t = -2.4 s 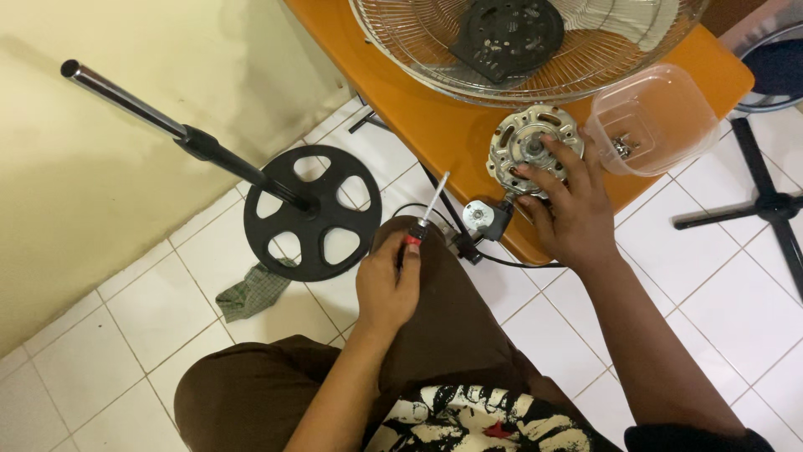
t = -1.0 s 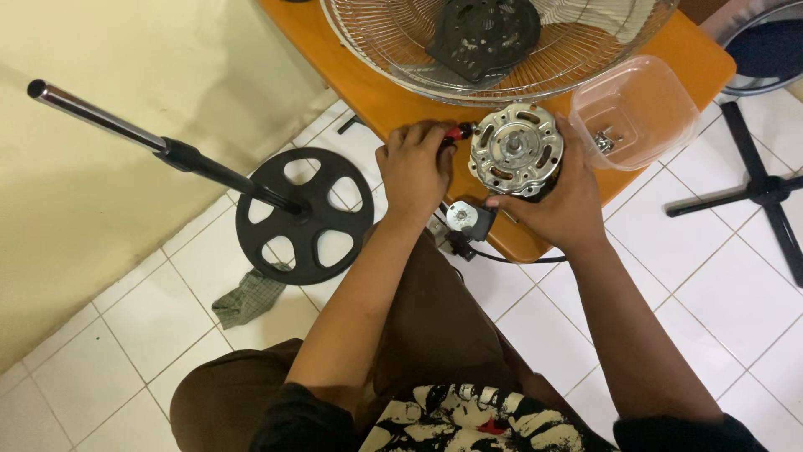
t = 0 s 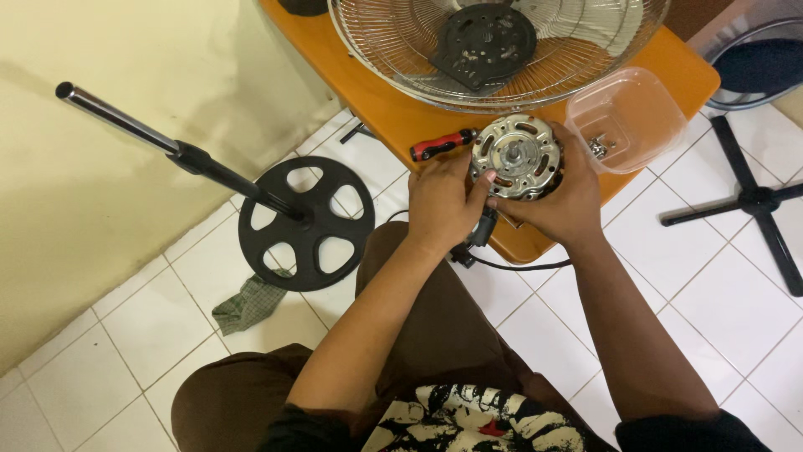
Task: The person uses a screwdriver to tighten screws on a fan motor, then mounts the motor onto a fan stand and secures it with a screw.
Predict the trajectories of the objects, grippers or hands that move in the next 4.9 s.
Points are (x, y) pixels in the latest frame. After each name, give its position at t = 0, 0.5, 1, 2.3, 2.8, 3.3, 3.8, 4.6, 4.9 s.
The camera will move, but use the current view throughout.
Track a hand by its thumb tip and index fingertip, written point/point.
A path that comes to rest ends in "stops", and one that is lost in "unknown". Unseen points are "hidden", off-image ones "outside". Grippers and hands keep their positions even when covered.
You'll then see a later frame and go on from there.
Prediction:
silver fan motor: (516, 157) (514, 181) (473, 201) (147, 219) (11, 234) outside outside outside outside
left hand: (494, 174)/(479, 151) (492, 198)/(474, 178) (452, 226)/(424, 186) (160, 268)/(135, 212) (74, 269)/(11, 214) outside outside outside outside
right hand: (491, 200)/(544, 125) (488, 226)/(540, 147) (450, 256)/(499, 161) (169, 296)/(60, 170) (83, 299)/outside outside outside (103, 131)/(69, 145) (138, 157)/(115, 109)

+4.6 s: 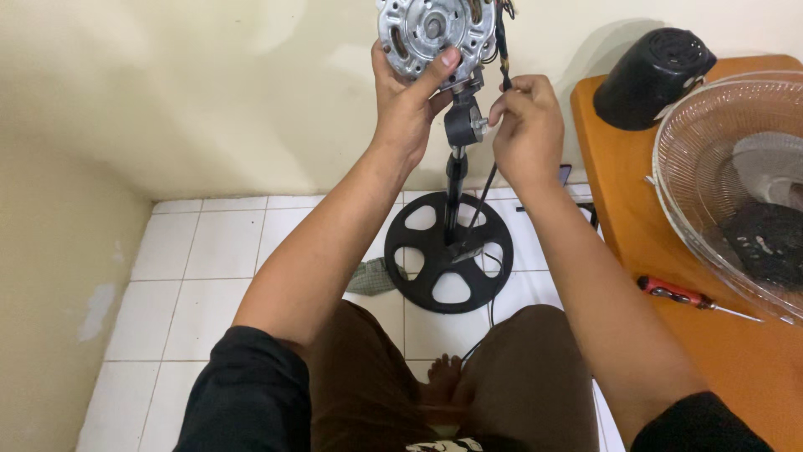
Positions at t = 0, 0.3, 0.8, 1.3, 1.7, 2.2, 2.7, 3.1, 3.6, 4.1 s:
silver fan motor: (435, 31) (436, 30) (434, 44) (435, 49) (473, 50) (447, 39) (432, 38) (459, 43) (462, 42) (492, 42)
left hand: (450, 56)/(411, 29) (449, 49)/(408, 24) (447, 46)/(407, 25) (451, 54)/(403, 21) (478, 79)/(416, 8) (457, 62)/(398, 14) (448, 48)/(400, 19) (467, 71)/(410, 10) (471, 77)/(415, 12) (490, 81)/(443, 4)
right hand: (514, 115)/(497, 113) (485, 137)/(499, 101) (454, 133)/(458, 109) (456, 130)/(457, 112) (460, 134)/(457, 111) (460, 128)/(462, 103) (459, 126)/(461, 105) (459, 134)/(460, 105) (464, 133)/(458, 108) (464, 130)/(463, 100)

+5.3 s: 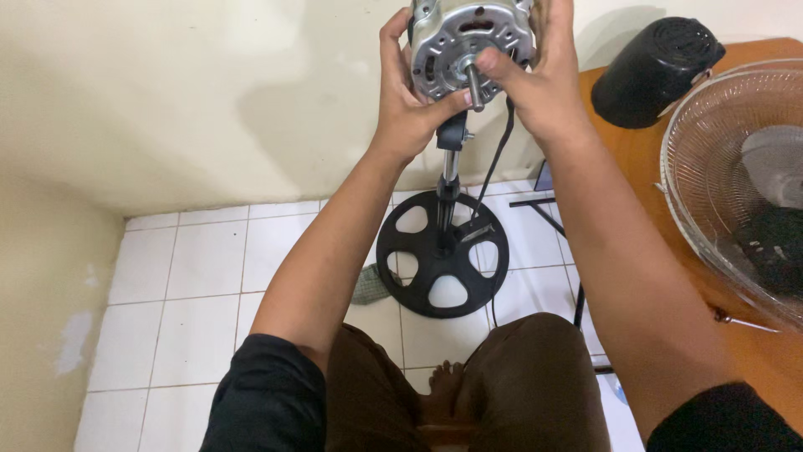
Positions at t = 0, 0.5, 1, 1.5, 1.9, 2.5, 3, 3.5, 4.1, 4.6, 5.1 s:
silver fan motor: (472, 45) (470, 51) (468, 58) (467, 60) (467, 61) (462, 65) stops
left hand: (475, 95)/(415, 11) (471, 105)/(412, 15) (471, 116)/(418, 29) (468, 118)/(417, 29) (457, 116)/(419, 23) (440, 112)/(418, 41) (430, 109)/(414, 52) (429, 111)/(416, 67) (428, 111)/(410, 67) (435, 114)/(408, 80) (444, 118)/(405, 91)
right hand: (481, 60)/outside (457, 64)/(497, 4) (455, 78)/(498, 5) (454, 79)/(502, 8) (458, 87)/(505, 10) (461, 107)/(513, 24) (451, 109)/(515, 26) (448, 111)/(512, 27) (447, 112)/(511, 28) (454, 111)/(510, 23) (464, 108)/(501, 15)

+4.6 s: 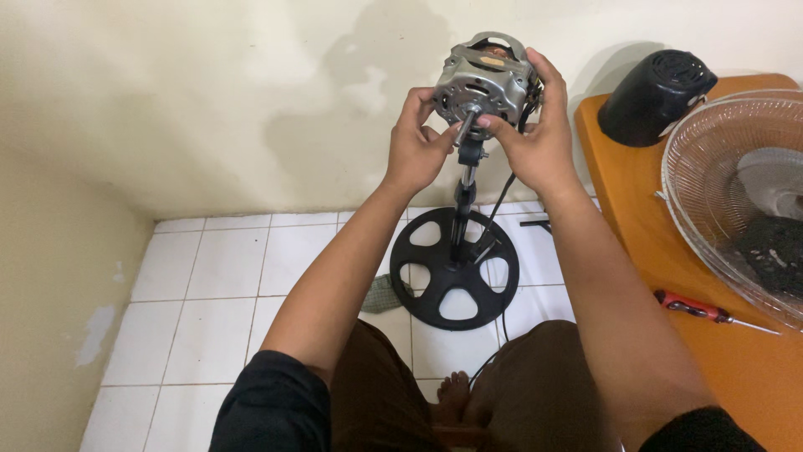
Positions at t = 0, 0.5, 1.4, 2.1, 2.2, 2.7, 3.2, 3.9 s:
left hand: (461, 126)/(440, 96) (469, 129)/(437, 105) (478, 131)/(438, 111) (479, 135)/(439, 117) (477, 133)/(438, 114) (466, 133)/(434, 112) (451, 131)/(436, 107) (451, 133)/(446, 91)
right hand: (479, 123)/(530, 52) (488, 121)/(523, 46) (502, 107)/(523, 35) (510, 105)/(526, 35) (506, 106)/(526, 36) (499, 118)/(524, 58) (527, 102)/(525, 69) (520, 107)/(526, 78)

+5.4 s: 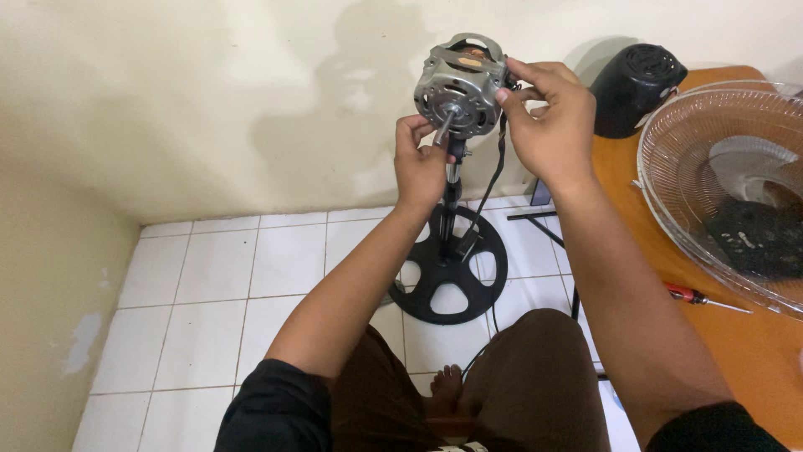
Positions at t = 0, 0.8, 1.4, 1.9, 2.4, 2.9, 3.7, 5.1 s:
left hand: (443, 137)/(429, 120) (457, 150)/(434, 135) (458, 150)/(434, 135) (454, 150)/(434, 137) (445, 158)/(418, 115) (444, 153)/(421, 103) (449, 152)/(420, 102) (432, 139)/(413, 89)
right hand: (499, 95)/(507, 61) (492, 109)/(507, 54) (492, 107)/(507, 53) (494, 109)/(508, 55) (500, 108)/(509, 55) (503, 109)/(509, 56) (498, 109)/(511, 55) (517, 116)/(531, 66)

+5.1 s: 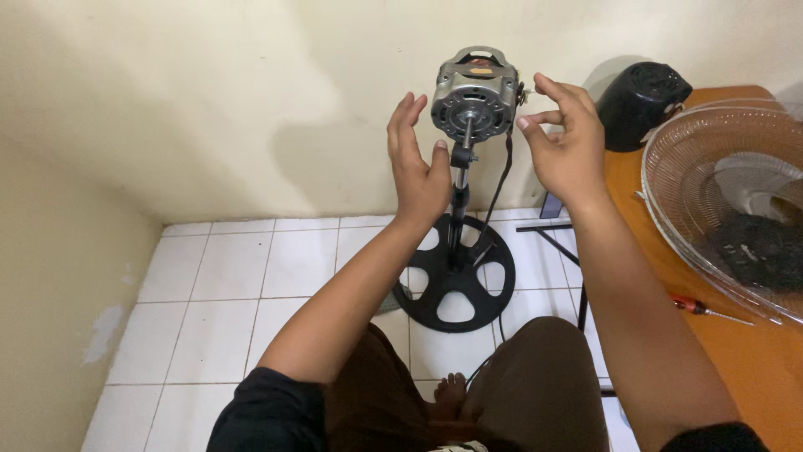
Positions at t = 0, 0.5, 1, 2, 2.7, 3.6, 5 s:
left hand: (439, 144)/(422, 96) (547, 194)/(566, 146) (648, 264)/(673, 216) (673, 326)/(686, 296) (661, 302)/(685, 285) (656, 310)/(686, 297) (646, 321)/(694, 295)
right hand: (522, 123)/(536, 76) (578, 151)/(595, 116) (675, 199)/(695, 167) outside outside outside outside

